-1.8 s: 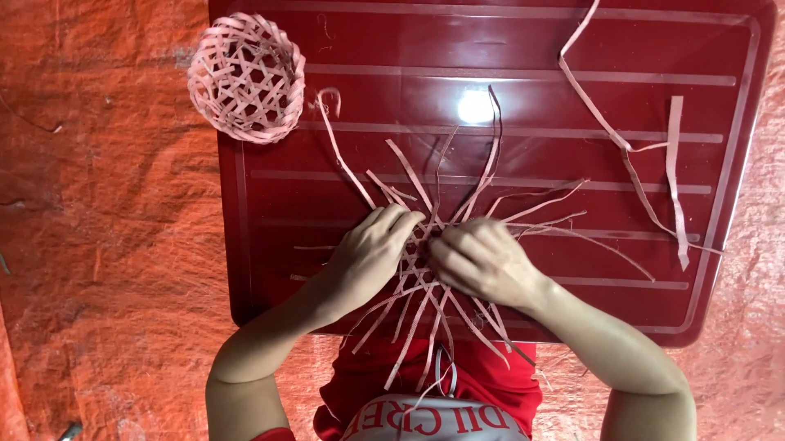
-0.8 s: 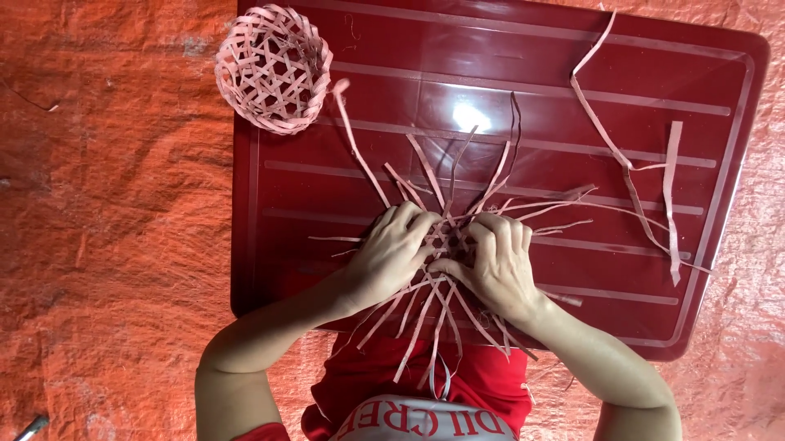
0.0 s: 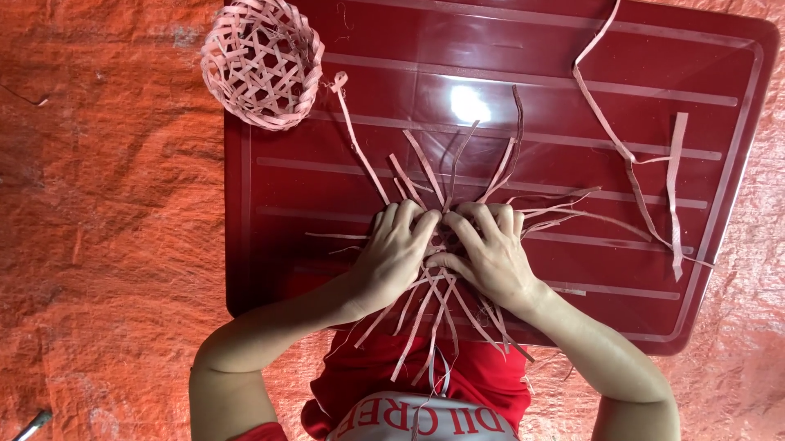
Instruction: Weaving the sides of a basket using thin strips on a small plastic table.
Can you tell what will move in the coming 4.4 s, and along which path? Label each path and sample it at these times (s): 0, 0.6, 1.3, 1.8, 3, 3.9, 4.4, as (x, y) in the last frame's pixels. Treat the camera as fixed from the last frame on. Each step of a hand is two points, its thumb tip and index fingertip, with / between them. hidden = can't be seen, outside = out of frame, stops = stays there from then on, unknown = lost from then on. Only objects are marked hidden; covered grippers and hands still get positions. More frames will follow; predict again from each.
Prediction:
unfinished pink woven basket with radiating strips: (439, 245) (441, 247) (452, 235) (455, 236) (455, 244) stops
left hand: (404, 246)/(433, 222) (407, 246)/(432, 224) (432, 241)/(430, 208) (440, 241)/(445, 215) (430, 236)/(468, 212) (423, 226)/(457, 207) (423, 228)/(454, 215)
right hand: (431, 264)/(446, 218) (432, 264)/(451, 218) (463, 237)/(480, 198) (459, 246)/(467, 209) (489, 227)/(486, 177) (471, 245)/(466, 228) (477, 217)/(483, 206)

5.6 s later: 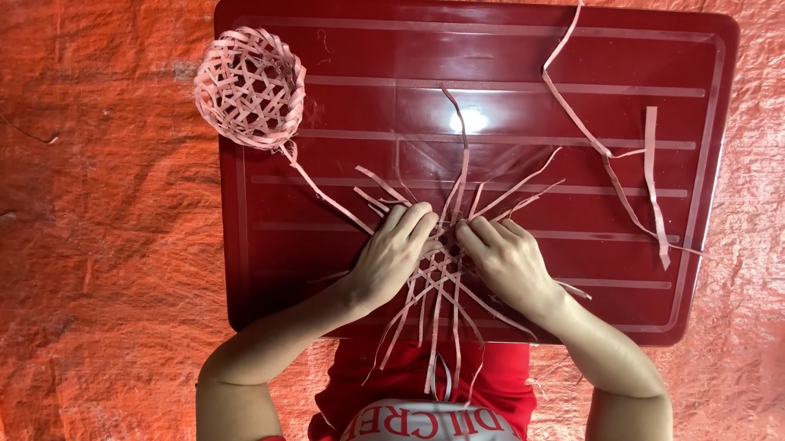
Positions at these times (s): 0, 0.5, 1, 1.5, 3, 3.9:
left hand: (435, 240)/(436, 220) (439, 241)/(426, 223) (434, 238)/(434, 219) (418, 237)/(444, 232) (426, 229)/(424, 205) (442, 266)/(425, 226)
right hand: (471, 234)/(465, 233) (473, 232)/(470, 237) (480, 236)/(469, 237) (482, 237)/(468, 229) (455, 241)/(460, 215) (463, 239)/(461, 221)

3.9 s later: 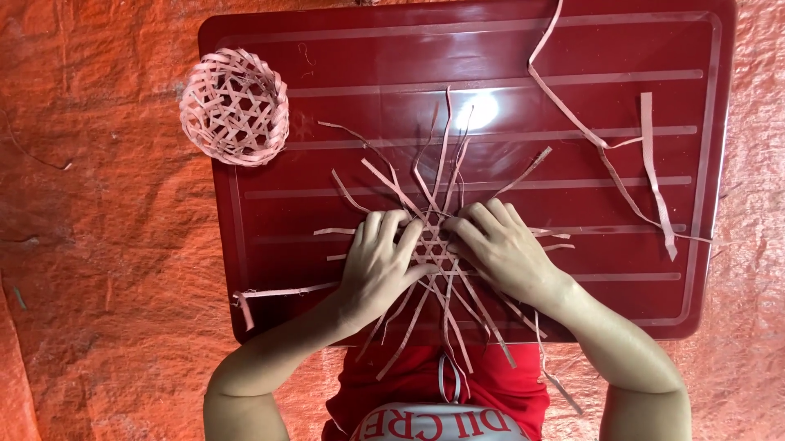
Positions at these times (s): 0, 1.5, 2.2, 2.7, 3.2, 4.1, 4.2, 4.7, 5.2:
left hand: (438, 270)/(417, 231) (434, 260)/(443, 213) (434, 261)/(439, 220) (436, 260)/(440, 204) (439, 265)/(435, 209) (448, 263)/(441, 222) (448, 265)/(443, 221) (447, 265)/(447, 223) (449, 263)/(438, 214)
right hand: (456, 242)/(453, 224) (466, 238)/(453, 225) (448, 245)/(442, 227) (459, 237)/(448, 220) (468, 229)/(463, 223) (465, 229)/(460, 224) (466, 230)/(462, 225) (465, 242)/(458, 240) (467, 247)/(465, 251)

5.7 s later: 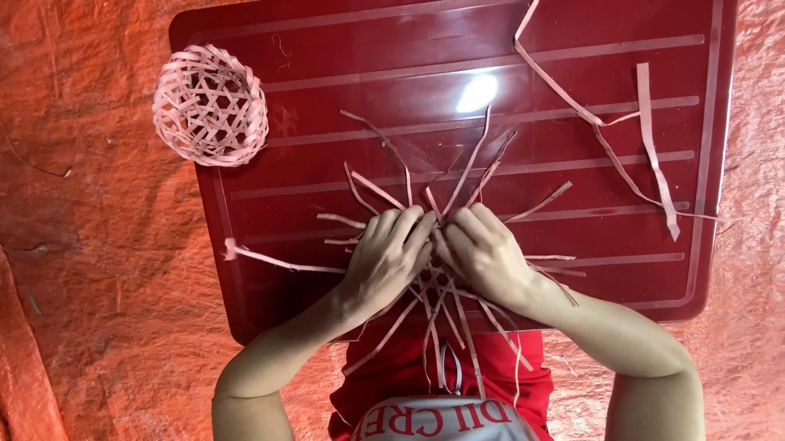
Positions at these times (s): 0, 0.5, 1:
left hand: (431, 243)/(432, 220) (424, 242)/(432, 211) (408, 238)/(427, 214)
right hand: (440, 231)/(455, 241) (432, 220)/(441, 217) (430, 245)/(424, 238)

